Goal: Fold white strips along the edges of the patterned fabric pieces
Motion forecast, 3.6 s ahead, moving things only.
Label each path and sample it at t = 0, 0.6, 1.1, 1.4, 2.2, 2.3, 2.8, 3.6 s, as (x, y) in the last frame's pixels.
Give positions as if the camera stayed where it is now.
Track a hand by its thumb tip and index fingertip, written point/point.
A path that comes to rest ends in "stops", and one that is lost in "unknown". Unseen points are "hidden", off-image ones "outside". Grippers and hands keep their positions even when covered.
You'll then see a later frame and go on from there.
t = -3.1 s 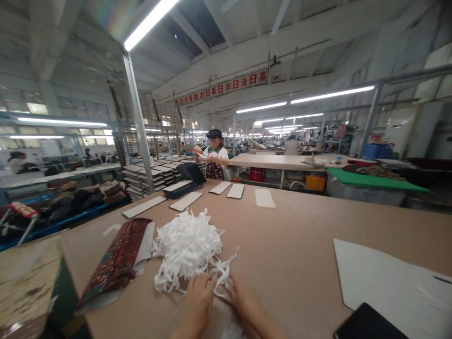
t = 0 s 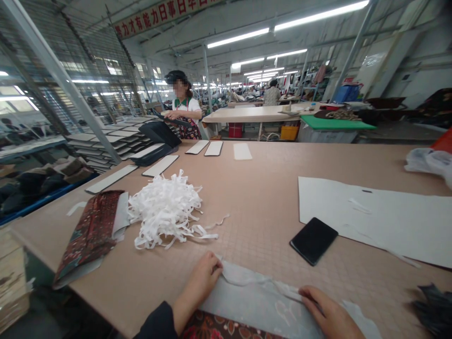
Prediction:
white fabric strip: (260, 282) (259, 279) (257, 278) (257, 278) (261, 279) (264, 280) (273, 281) (266, 276)
left hand: (217, 270)/(222, 270) (217, 270)/(219, 272) (212, 266)/(217, 264) (212, 266)/(215, 264) (215, 274)/(226, 266) (216, 277)/(234, 267) (246, 281)/(257, 275) (270, 295)/(289, 286)
right hand: (304, 299)/(299, 296) (305, 297)/(300, 295) (302, 296)/(298, 297) (303, 294)/(299, 296) (305, 292)/(301, 296) (305, 292)/(301, 296) (305, 292)/(300, 294) (353, 307)/(344, 302)

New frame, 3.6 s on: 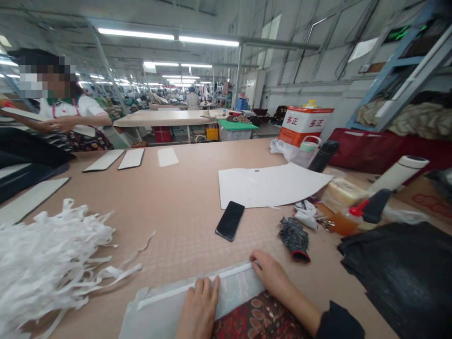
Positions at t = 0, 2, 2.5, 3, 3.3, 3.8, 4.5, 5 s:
white fabric strip: (198, 283) (206, 286) (216, 284) (227, 281) (201, 279) (205, 278) (208, 279) (209, 278)
red patterned fabric piece with gray backing: (222, 297) (222, 297) (230, 293) (237, 288) (200, 290) (203, 288) stops
left hand: (203, 300)/(218, 279) (143, 330)/(160, 312) unknown
right hand: (256, 264)/(252, 265) (268, 282)/(254, 277) unknown

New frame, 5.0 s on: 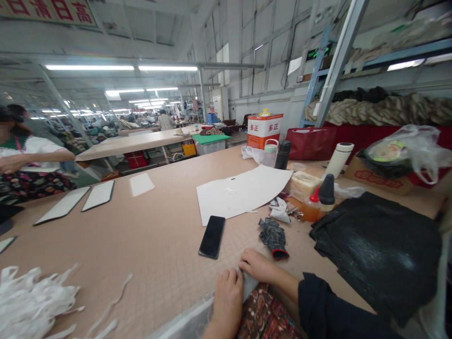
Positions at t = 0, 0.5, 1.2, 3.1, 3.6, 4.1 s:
white fabric strip: (196, 312) (196, 312) (196, 311) (165, 337) (185, 325) (184, 330)
red patterned fabric piece with gray backing: (198, 322) (197, 323) (197, 322) (215, 321) outside outside
left hand: (237, 285)/(242, 273) (239, 285)/(242, 274) (237, 285)/(242, 274) (201, 319)/(208, 307) (174, 337)/(178, 337) outside
right hand: (241, 263)/(243, 269) (244, 267)/(241, 267) (244, 264)/(238, 262) (238, 298)/(230, 295) (203, 318)/(197, 319) (227, 309)/(222, 314)

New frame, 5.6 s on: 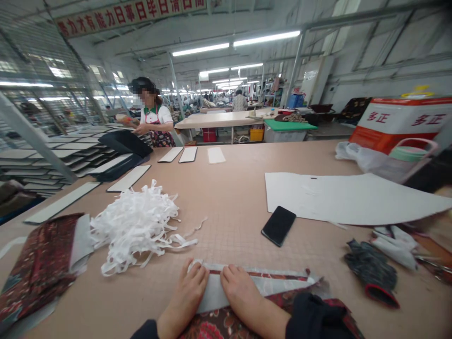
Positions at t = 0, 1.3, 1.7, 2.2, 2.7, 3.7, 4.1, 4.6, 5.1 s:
white fabric strip: (253, 275) (243, 274) (242, 274) (241, 275) (244, 278) (203, 275) (195, 272) hidden hidden
red patterned fabric piece with gray backing: (261, 286) (251, 285) (251, 286) (248, 287) (245, 284) (212, 291) (211, 288) stops
left hand: (207, 280)/(211, 273) (250, 302)/(252, 289) (250, 303)/(254, 290) (241, 299)/(245, 295) (193, 291)/(201, 279) (188, 281)/(196, 274) (190, 278)/(192, 273) (193, 281)/(198, 277) (190, 283)/(199, 273)
right hand: (225, 283)/(224, 281) (254, 270)/(251, 273) (252, 270)/(248, 272) (252, 274)/(248, 280) (207, 274)/(204, 278) (217, 272)/(212, 273) (207, 267)/(199, 265) (201, 264)/(197, 267) (202, 261)/(196, 261)

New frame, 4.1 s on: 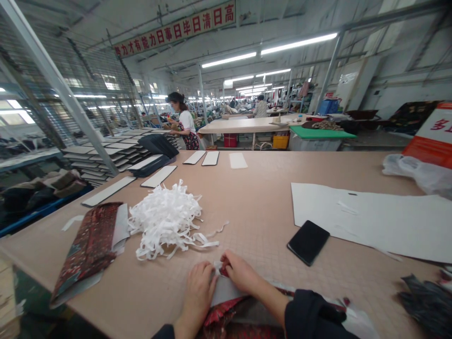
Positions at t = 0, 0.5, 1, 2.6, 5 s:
right hand: (230, 269)/(222, 265) (223, 265)/(219, 267) (224, 262)/(218, 261) (307, 305)/(300, 304) unknown

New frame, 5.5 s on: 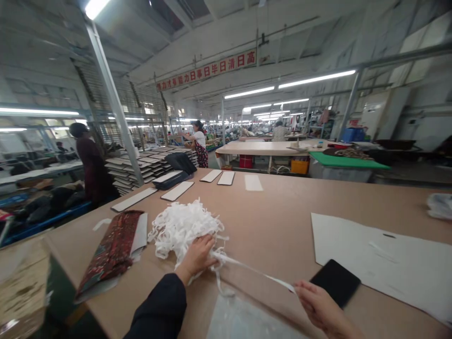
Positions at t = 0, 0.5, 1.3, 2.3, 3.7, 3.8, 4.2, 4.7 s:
white fabric strip: (258, 273) (240, 260) (304, 271) (281, 290) (283, 327) (284, 328) (274, 330) (269, 321)
left hand: (213, 258)/(217, 244) (206, 258)/(215, 248) (217, 255)/(225, 244) (282, 315)/(275, 314) (253, 316)/(255, 317) (254, 319)/(256, 318) (234, 309)/(234, 311) (227, 298)/(228, 297)

